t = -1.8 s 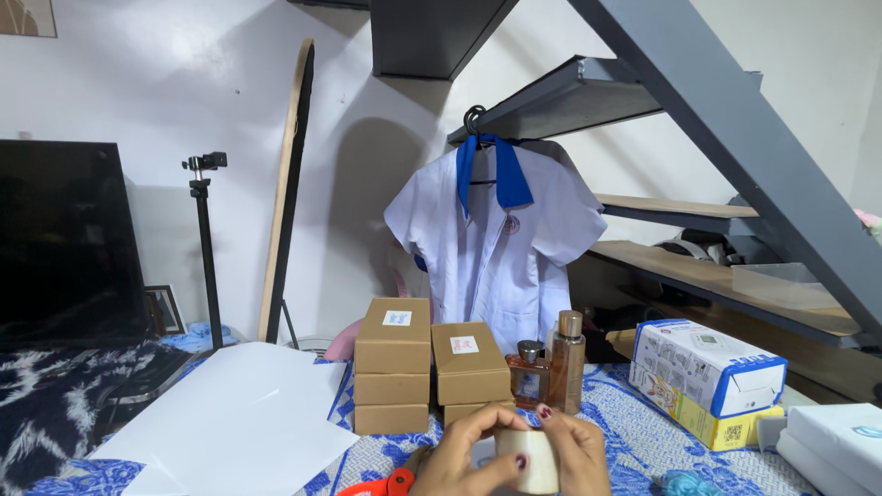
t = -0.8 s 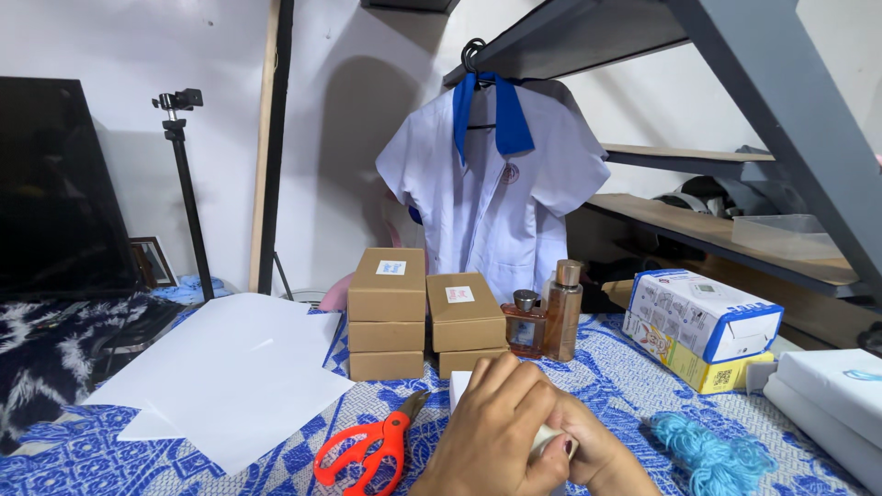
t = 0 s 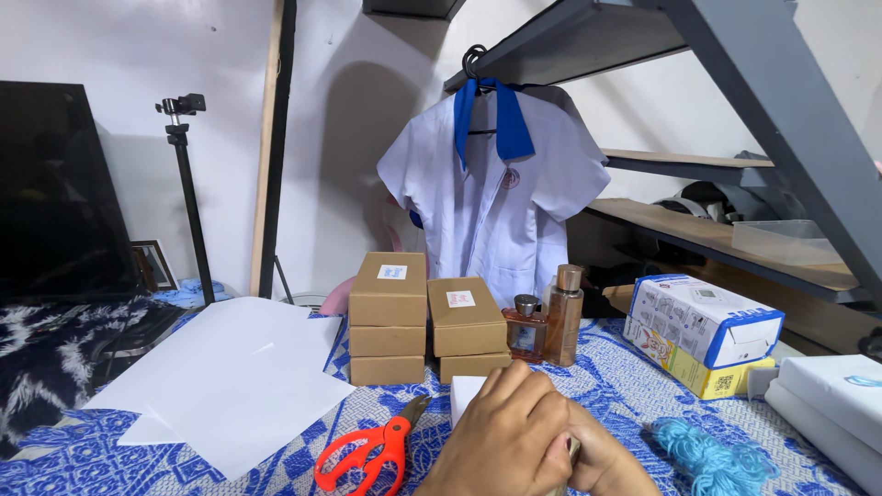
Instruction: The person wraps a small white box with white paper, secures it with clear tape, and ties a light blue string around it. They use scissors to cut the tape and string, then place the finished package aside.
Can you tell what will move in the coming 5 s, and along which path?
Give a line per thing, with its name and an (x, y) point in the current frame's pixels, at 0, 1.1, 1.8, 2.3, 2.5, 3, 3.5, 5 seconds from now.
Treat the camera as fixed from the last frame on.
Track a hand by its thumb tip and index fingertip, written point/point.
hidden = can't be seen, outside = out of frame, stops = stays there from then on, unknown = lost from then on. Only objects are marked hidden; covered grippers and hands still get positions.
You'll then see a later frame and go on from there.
roll of clear tape: (566, 453) (554, 456) (527, 460) (525, 470) (525, 475) (532, 457) (536, 456) (642, 430)
left hand: (565, 447)/(548, 425) (544, 416)/(529, 412) (506, 449)/(521, 432) (504, 461)/(515, 452) (508, 463)/(515, 458) (511, 419)/(511, 422) (510, 431)/(521, 390) (481, 396)/(488, 395)
right hand: (538, 409)/(525, 410) (533, 393)/(518, 405) (513, 414)/(506, 427) (498, 428)/(486, 425) (497, 430)/(483, 423) (517, 408)/(511, 420) (512, 415)/(500, 417) (500, 406)/(507, 391)

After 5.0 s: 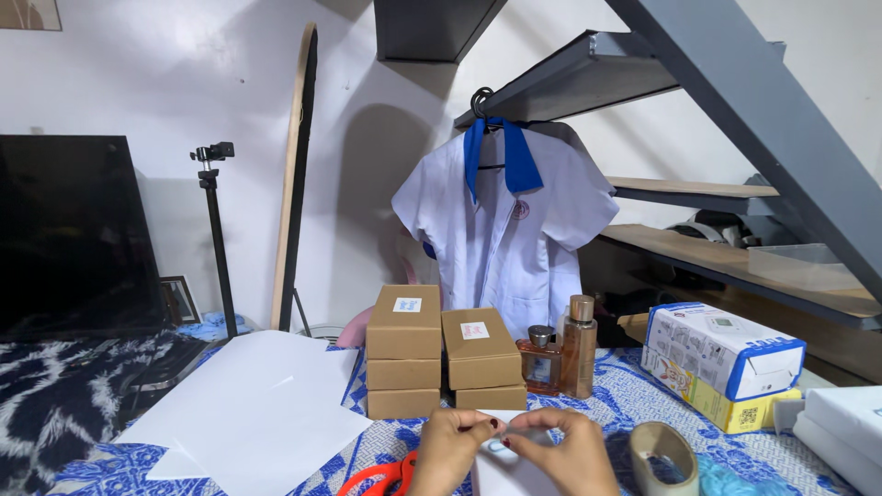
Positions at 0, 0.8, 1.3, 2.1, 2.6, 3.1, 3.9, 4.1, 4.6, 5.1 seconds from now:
light blue yarn bow: (499, 446) (504, 445) (507, 445) (518, 440) hidden hidden hidden hidden (507, 450) (507, 449)
left hand: (491, 424)/(498, 422) (497, 428)/(496, 419) (499, 426)/(497, 421) (507, 448)/(509, 436) (507, 450)/(509, 435) (504, 455)/(501, 438) (507, 452)/(507, 440) stops
right hand: (510, 435)/(518, 418) (519, 441)/(518, 442) (527, 447)/(525, 432) (527, 456)/(522, 440) (525, 454)/(521, 439) (527, 461)/(517, 439) (521, 462)/(517, 438) (520, 461)/(518, 442) stops

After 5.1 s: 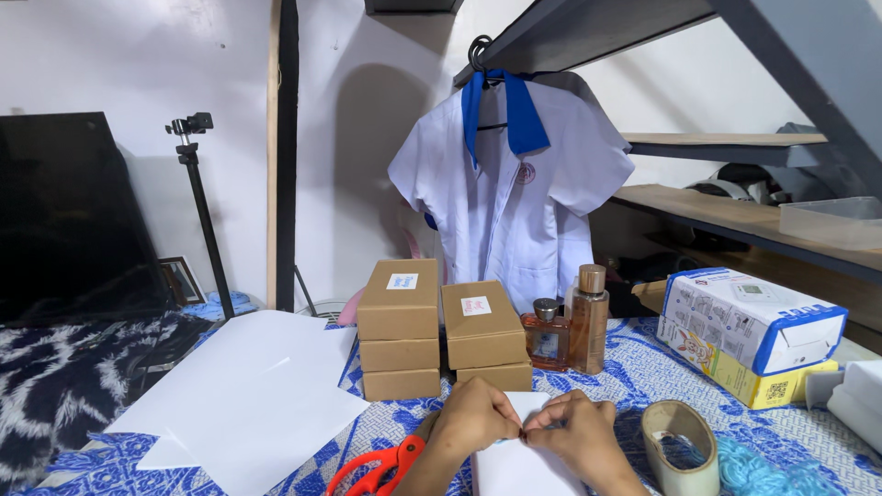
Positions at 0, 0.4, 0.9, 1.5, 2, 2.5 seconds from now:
small box wrapped in white paper: (522, 455) (522, 455) (522, 455) (522, 441) (520, 415) (517, 405)
light blue yarn bow: (514, 438) (518, 434) (521, 429) (522, 418) (527, 400) (523, 392)
left hand: (512, 434)/(514, 424) (516, 430)/(511, 419) (515, 421)/(503, 412) (490, 436)/(478, 428) (489, 418)/(489, 396) (473, 385)/(446, 347)
right hand: (528, 445)/(533, 433) (531, 442)/(539, 435) (533, 438)/(540, 432) (564, 412)/(559, 413) (559, 397)/(556, 366) (563, 388)/(561, 358)

